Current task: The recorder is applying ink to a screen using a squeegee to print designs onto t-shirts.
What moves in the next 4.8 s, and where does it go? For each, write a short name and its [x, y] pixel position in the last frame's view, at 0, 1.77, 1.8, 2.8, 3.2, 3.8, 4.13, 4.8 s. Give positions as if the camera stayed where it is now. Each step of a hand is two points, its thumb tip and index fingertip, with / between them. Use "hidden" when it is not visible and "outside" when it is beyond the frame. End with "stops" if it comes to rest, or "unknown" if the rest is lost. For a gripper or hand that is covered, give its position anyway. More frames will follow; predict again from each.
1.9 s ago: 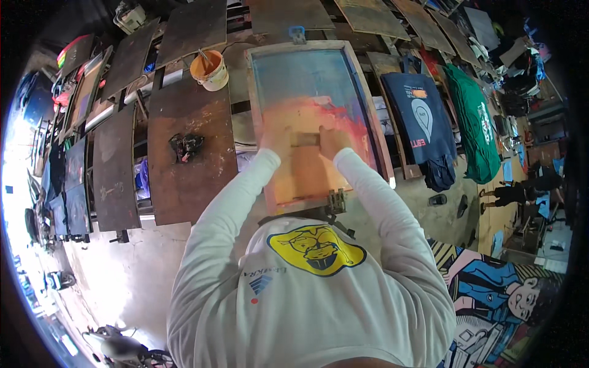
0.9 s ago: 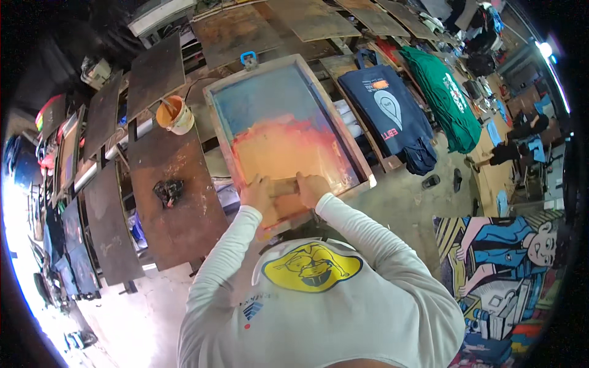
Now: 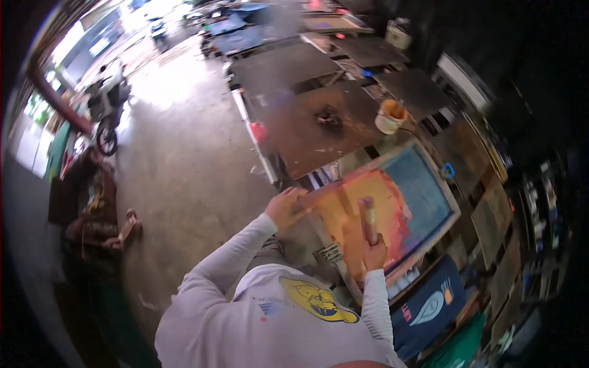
wooden squeegee: [366, 224] [369, 244] [371, 241] [396, 220] [363, 215] [383, 246] [367, 234] [396, 224]
left hand: [309, 212]/[307, 192] [353, 243]/[355, 227] [358, 239]/[361, 224] [402, 217]/[402, 210] [363, 205]/[373, 208] [383, 237]/[392, 235] [369, 226]/[378, 220] [390, 222]/[404, 216]
right hand: [367, 242]/[370, 238] [377, 253]/[380, 249] [381, 250]/[384, 247] [390, 236]/[396, 237] [353, 228]/[357, 232] [372, 254]/[369, 261] [360, 246]/[363, 252] [396, 236]/[399, 237]

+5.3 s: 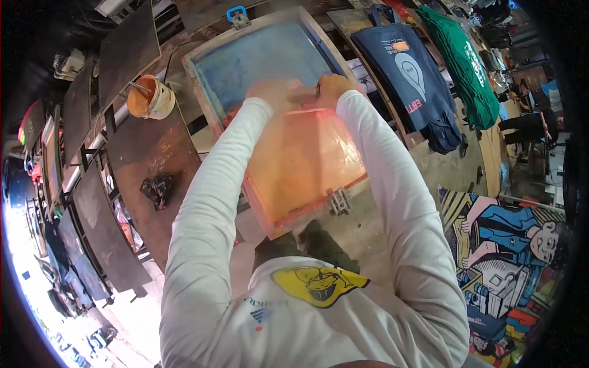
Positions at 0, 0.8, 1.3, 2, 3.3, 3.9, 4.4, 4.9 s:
wooden squeegee: [305, 95] [299, 160] [304, 97] [301, 163] [260, 101] [291, 146] [300, 98] [308, 145]
left hand: [304, 109]/[288, 96] [294, 172]/[277, 157] [300, 109]/[283, 95] [287, 171]/[275, 161] [255, 109]/[244, 106] [285, 162]/[267, 153] [298, 112]/[283, 102] [292, 148]/[285, 138]
right hand: [307, 102]/[322, 89] [305, 160]/[318, 150] [320, 97]/[322, 93] [321, 160]/[322, 156] [280, 93]/[278, 90] [311, 138]/[308, 135] [317, 101]/[317, 96] [327, 151]/[329, 145]

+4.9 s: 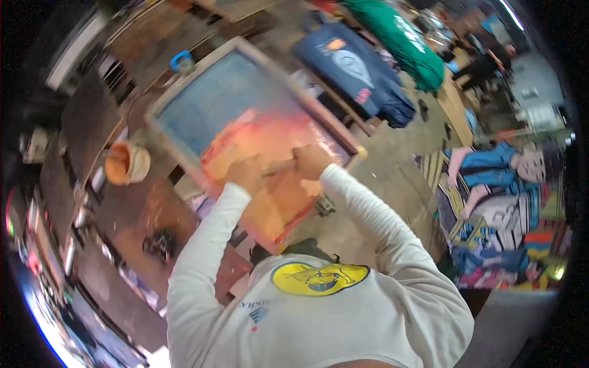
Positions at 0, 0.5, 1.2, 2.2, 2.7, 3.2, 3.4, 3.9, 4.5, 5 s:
wooden squeegee: [280, 167] [289, 145] [298, 160] [289, 161] [270, 181] [293, 166] [267, 188] [279, 168] [310, 150] [324, 147]
left hand: [267, 174]/[258, 167] [281, 142]/[274, 133] [284, 153]/[279, 141] [274, 161]/[272, 146] [260, 176]/[259, 165] [285, 158]/[285, 144] [258, 185]/[258, 170] [267, 164]/[264, 152] [306, 155]/[295, 143] [317, 149]/[310, 137]
right hand: [298, 166]/[298, 160] [308, 158]/[307, 155] [302, 177]/[311, 177] [295, 181]/[303, 181] [281, 198]/[288, 194] [299, 180]/[309, 180] [276, 205]/[286, 204] [293, 182]/[296, 182] [322, 162]/[325, 157] [331, 163]/[333, 158]

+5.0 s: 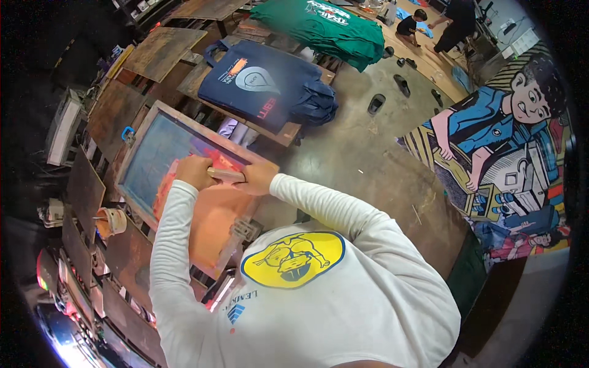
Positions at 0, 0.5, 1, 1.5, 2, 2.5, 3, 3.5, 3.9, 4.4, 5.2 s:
wooden squeegee: [226, 176] [214, 175] [220, 182] [207, 203] [226, 177] [202, 211] [212, 197] [204, 204] [205, 206] [199, 210] [324, 173]
left hand: [217, 181]/[207, 172] [211, 184]/[200, 176] [218, 188]/[211, 178] [202, 207]/[199, 197] [223, 184]/[218, 171] [199, 212]/[197, 200] [208, 200]/[205, 188] [201, 206]/[197, 194] [202, 206]/[198, 198] [195, 210]/[182, 187] [264, 179]/[257, 166]
right hand: [238, 188]/[245, 181] [227, 181]/[228, 174] [236, 186]/[239, 182] [220, 212]/[223, 208] [238, 187]/[242, 182] [213, 222]/[217, 216] [224, 209]/[227, 202] [218, 216]/[220, 209] [218, 214]/[221, 207] [216, 216]/[220, 211] [325, 194]/[331, 185]

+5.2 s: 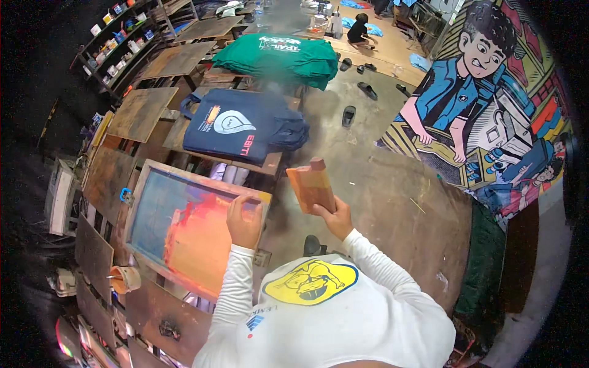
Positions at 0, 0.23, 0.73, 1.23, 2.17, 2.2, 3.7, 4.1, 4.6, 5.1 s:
wooden squeegee: [311, 188] [328, 172] [327, 163] [315, 170] [230, 208] [228, 204] [216, 252] [220, 221] [217, 253] [232, 198]
left hand: [259, 207]/[250, 197] [271, 198]/[264, 188] [269, 198]/[261, 192] [246, 214]/[216, 195] [213, 202]/[220, 195] [215, 199]/[220, 194] [209, 246]/[208, 243] [210, 217]/[210, 214] [208, 246]/[208, 244] [224, 197]/[223, 193]
right hand: [317, 206]/[320, 198] [330, 191]/[332, 185] [333, 178]/[332, 174] [320, 185]/[317, 182] [225, 218]/[230, 212] [228, 215]/[233, 209] [226, 259]/[223, 252] [223, 225]/[226, 220] [226, 257]/[223, 250] [238, 206]/[238, 200]

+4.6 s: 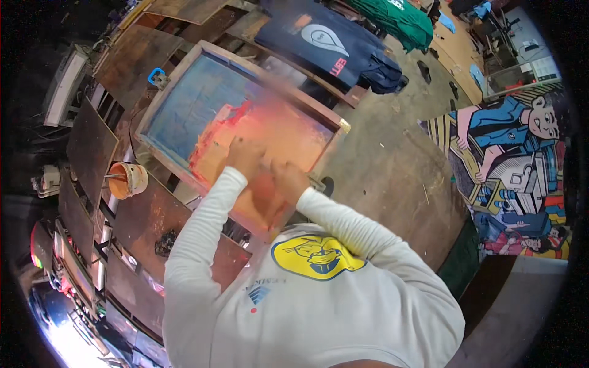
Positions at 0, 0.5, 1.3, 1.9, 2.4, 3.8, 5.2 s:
wooden squeegee: [267, 168] [305, 113] [287, 140] [242, 183] [244, 198] [262, 174] [270, 191]
left hand: [258, 158]/[260, 155] [293, 109]/[295, 104] [277, 134]/[277, 131] [238, 180]/[239, 175] [247, 191]/[246, 185] [254, 171]/[259, 157] [265, 202]/[256, 192]
right hand: [277, 176]/[276, 167] [311, 125]/[314, 118] [292, 150]/[294, 145] [256, 195]/[251, 185] [257, 204]/[254, 194] [275, 177]/[273, 164] [281, 185]/[269, 180]

